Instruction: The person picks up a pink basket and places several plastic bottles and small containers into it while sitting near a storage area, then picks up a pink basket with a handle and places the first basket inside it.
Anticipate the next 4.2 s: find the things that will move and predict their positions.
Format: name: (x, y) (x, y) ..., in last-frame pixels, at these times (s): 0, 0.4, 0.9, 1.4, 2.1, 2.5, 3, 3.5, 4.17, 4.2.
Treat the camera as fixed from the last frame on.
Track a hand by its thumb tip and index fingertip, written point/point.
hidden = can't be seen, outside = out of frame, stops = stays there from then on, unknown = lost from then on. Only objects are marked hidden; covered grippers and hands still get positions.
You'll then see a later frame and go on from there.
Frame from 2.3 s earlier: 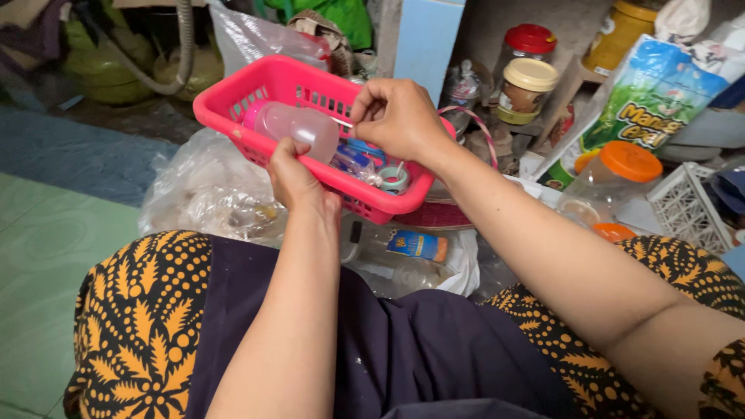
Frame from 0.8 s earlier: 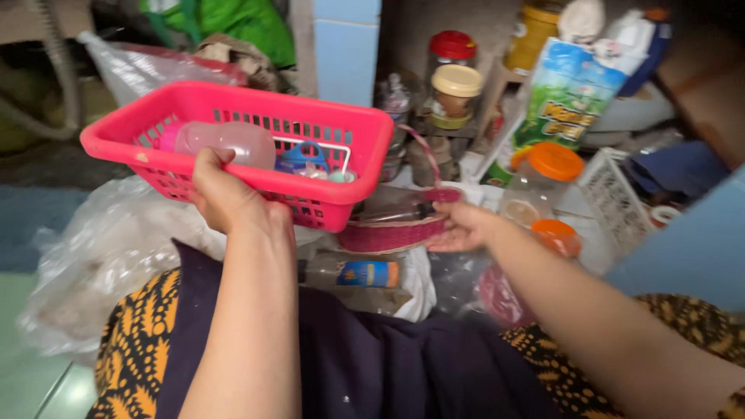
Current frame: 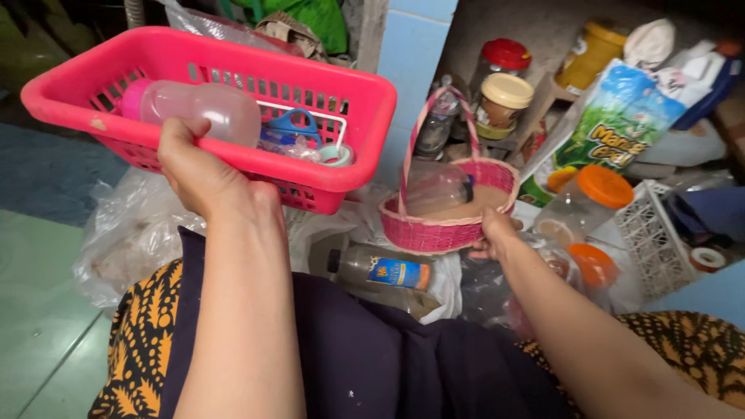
pink plastic basket: (212, 119) (198, 113) (289, 137) (96, 121) (226, 119) (166, 87) (367, 131) (368, 135) (415, 126) (413, 129)
pink wicker basket with handle: (448, 209) (459, 197) (441, 212) (442, 172) (426, 144) (438, 179) (430, 216) (420, 223) (431, 209) (430, 210)
clear bottle with black cap: (436, 193) (435, 194) (392, 218) (422, 186) (370, 236) stops
clear bottle with blue cap: (428, 180) (426, 175) (413, 174) (397, 171) (378, 177) stops
white wire frame: (307, 119) (292, 113) (341, 143) (200, 123) (295, 122) (253, 67) (401, 139) (410, 148) (440, 125) (438, 128)
left hand: (192, 122)/(192, 117) (170, 119)/(166, 113) (210, 116)/(223, 101) (33, 123)/(45, 112) (157, 118)/(173, 100) (90, 80)/(122, 55) (293, 107)/(318, 107) (332, 129)/(304, 127) (337, 119)/(362, 124) (337, 128)/(367, 132)
right hand: (484, 207)/(488, 221) (512, 189)/(506, 202) (490, 179)/(477, 182) (457, 128)/(476, 115) (448, 129)/(466, 95) (496, 156)/(480, 157) (477, 141)/(455, 149) (470, 147)/(448, 150) (488, 136)/(460, 144) (488, 138)/(461, 146)

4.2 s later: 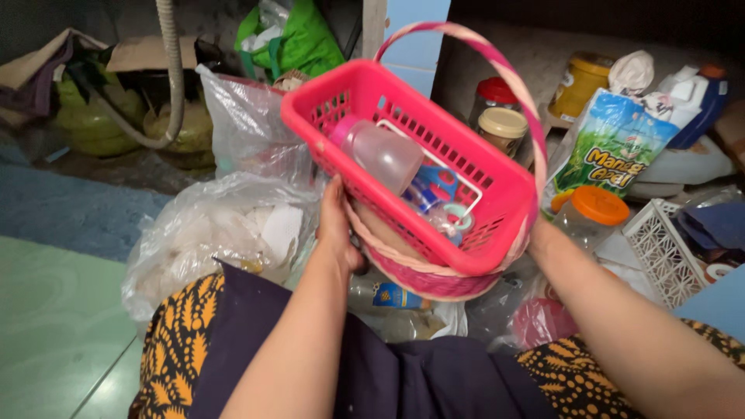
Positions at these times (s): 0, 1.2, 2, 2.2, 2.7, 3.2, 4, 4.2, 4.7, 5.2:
pink plastic basket: (410, 169) (449, 203) (522, 191) (514, 190) (464, 195) (501, 172) (552, 145) (514, 190) (398, 209) (360, 224)
pink wicker basket with handle: (431, 242) (450, 259) (463, 232) (464, 230) (451, 226) (486, 212) (535, 180) (503, 222) (395, 242) (355, 247)
white wire frame: (433, 166) (472, 197) (543, 206) (538, 203) (482, 204) (524, 194) (572, 157) (538, 211) (419, 214) (379, 227)
left hand: (340, 172)/(368, 173) (390, 200)/(404, 219) (394, 191)/(403, 203) (407, 194)/(408, 203) (409, 225)/(402, 214) (435, 197)/(428, 195) (410, 210)/(406, 224) (420, 198)/(423, 210) (329, 194)/(330, 209) (318, 185)/(297, 194)
right hand: (481, 173)/(457, 181) (498, 199)/(490, 187) (557, 189)/(545, 180) (550, 187)/(539, 181) (498, 200)/(493, 190) (560, 204)/(545, 213) (595, 186)/(578, 200) (565, 229)/(551, 236) (454, 238)/(442, 233) (411, 237)/(404, 238)

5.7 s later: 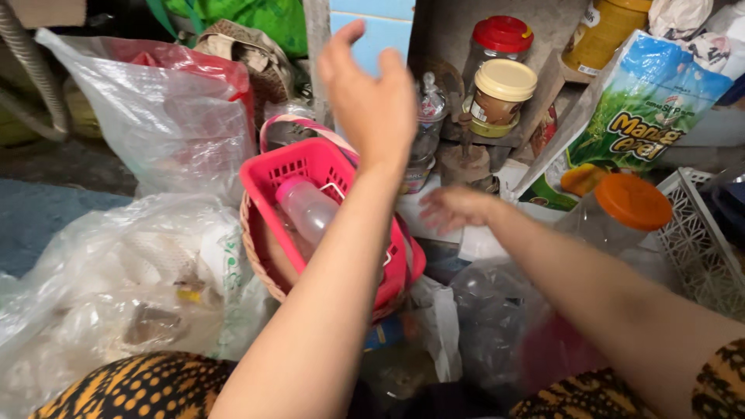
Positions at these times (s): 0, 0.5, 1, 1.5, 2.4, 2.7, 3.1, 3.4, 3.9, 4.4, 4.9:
pink wicker basket with handle: (320, 244) (320, 244) (320, 244) (320, 244) (320, 244) (320, 244) (329, 250) (332, 254) (324, 259) stops
knife with wooden handle: hidden hidden hidden hidden (452, 232) (474, 198) (451, 190) (428, 236) (398, 219) (374, 229) (375, 234)
left hand: (383, 59)/(346, 37) (407, 79)/(343, 76) (404, 92)/(344, 77) (397, 85)/(347, 67) (352, 158)/(305, 122) (283, 168)/(238, 152) (267, 237)/(261, 245) (289, 239)/(282, 240) (385, 251)/(379, 237) (383, 264)/(367, 257) (347, 234)/(328, 218)
right hand: (431, 198)/(422, 201) (466, 112)/(469, 106) (459, 111)/(454, 109) (486, 118)/(484, 122) (468, 262)/(464, 257) (491, 254)/(478, 246) (470, 244)/(470, 251) (447, 259)/(450, 254) (431, 232)/(435, 229) (394, 235)/(407, 219) (404, 230)/(401, 223)

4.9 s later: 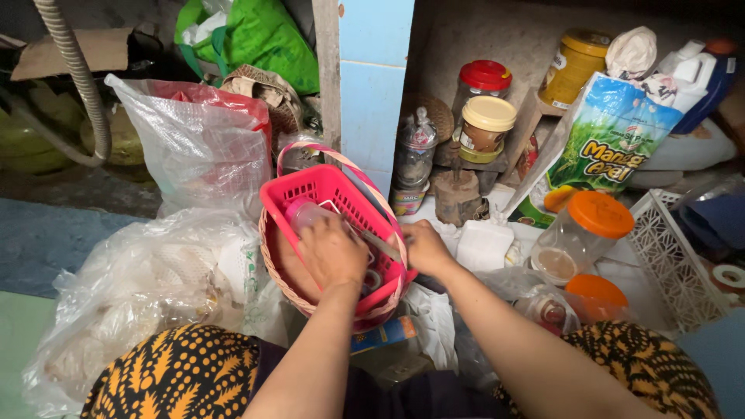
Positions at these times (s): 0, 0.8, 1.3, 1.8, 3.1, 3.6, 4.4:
pink plastic basket: (338, 239) (339, 245) (337, 247) (337, 244) (419, 229) (537, 142) (459, 83)
pink wicker basket with handle: (332, 256) (331, 262) (330, 265) (329, 265) (417, 287) (526, 191) (449, 104)
white wire frame: (335, 212) (338, 232) (344, 236) (343, 236) (438, 257) (552, 158) hidden
knife with wooden handle: (375, 241) (372, 248) (377, 251) (377, 250) (469, 231) (592, 160) hidden
clear jar of small tied bags: (416, 149) (407, 164) (430, 237) (431, 242) hidden hidden (433, 236)
left hand: (350, 236)/(335, 223) (301, 254)/(278, 265) (303, 258)/(278, 270) (304, 256)/(277, 270) (380, 231)/(316, 259) (471, 139)/(409, 138) (401, 143)/(358, 122)
right hand: (399, 238)/(397, 233) (417, 174)/(415, 165) (434, 243)/(432, 238) (430, 254)/(432, 249) (492, 261)/(471, 259) (603, 183)/(581, 196) (491, 111)/(483, 110)

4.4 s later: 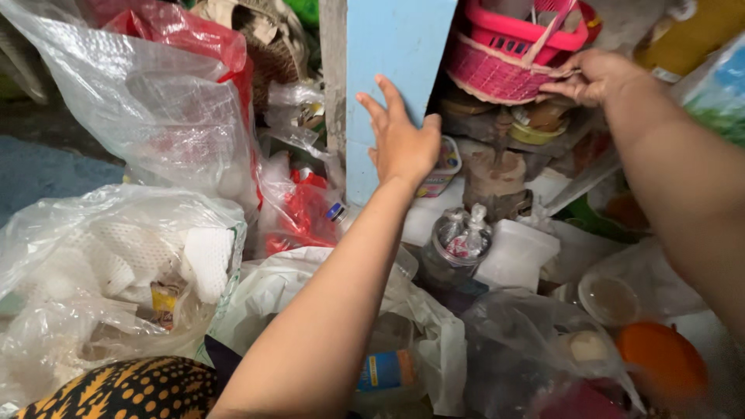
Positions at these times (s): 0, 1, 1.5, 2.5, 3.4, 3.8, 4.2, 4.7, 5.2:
pink plastic basket: (524, 23) (516, 45) (509, 46) hidden (503, 78) (503, 78) (509, 75) (507, 69) (491, 73)
pink wicker basket with handle: (510, 58) (500, 61) (501, 61) (494, 89) (494, 89) (494, 89) (491, 87) (487, 85) (479, 89)
brown jar with cream lid: (541, 113) (541, 113) (541, 113) (550, 111) (570, 109) (568, 100) (585, 96) stops
left hand: (434, 117)/(374, 76) (446, 117)/(374, 76) (447, 119)/(377, 77) (423, 104)/(337, 63) (425, 104)/(337, 59) (423, 103)/(337, 59) (426, 105)/(341, 60) (432, 101)/(345, 58) (433, 102)/(346, 60)
right hand: (561, 70)/(548, 66) (555, 50)/(534, 55) (535, 46)/(516, 55) (545, 132)/(531, 134) (595, 89)/(604, 87) (570, 81)/(560, 87) (535, 69)/(530, 73) (535, 77)/(521, 77) (513, 91)/(530, 73)

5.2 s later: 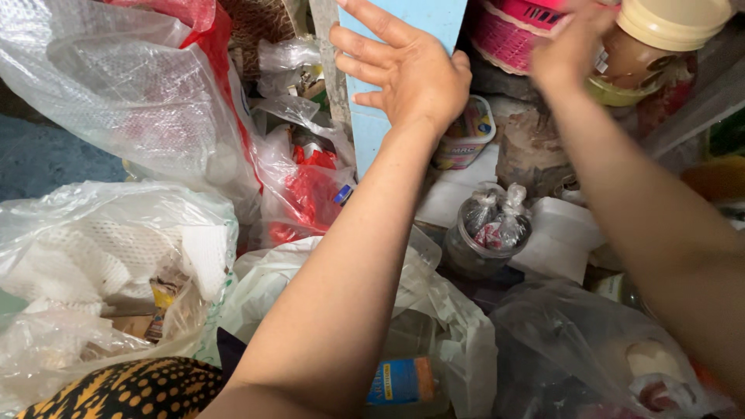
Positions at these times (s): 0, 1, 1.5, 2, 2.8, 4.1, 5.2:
small colorful plastic tub: (466, 133) (466, 133) (466, 133) (466, 133) (466, 133) (467, 150) (404, 261)
brown jar with cream lid: (652, 44) (660, 49) (624, 48) (633, 41) stops
left hand: (456, 58)/(337, 7) (452, 59)/(337, 9) (453, 59)/(340, 10) (449, 59)/(336, 5) (448, 59)/(340, 9) (466, 56)/(370, 19) (375, 218)/(412, 226)
right hand: (563, 34)/(587, 8) (647, 46)/(665, 36) (627, 71)/(615, 75) (546, 51)/(558, 36) (516, 70)/(525, 64) (465, 161)/(466, 120) (419, 234)/(452, 154)

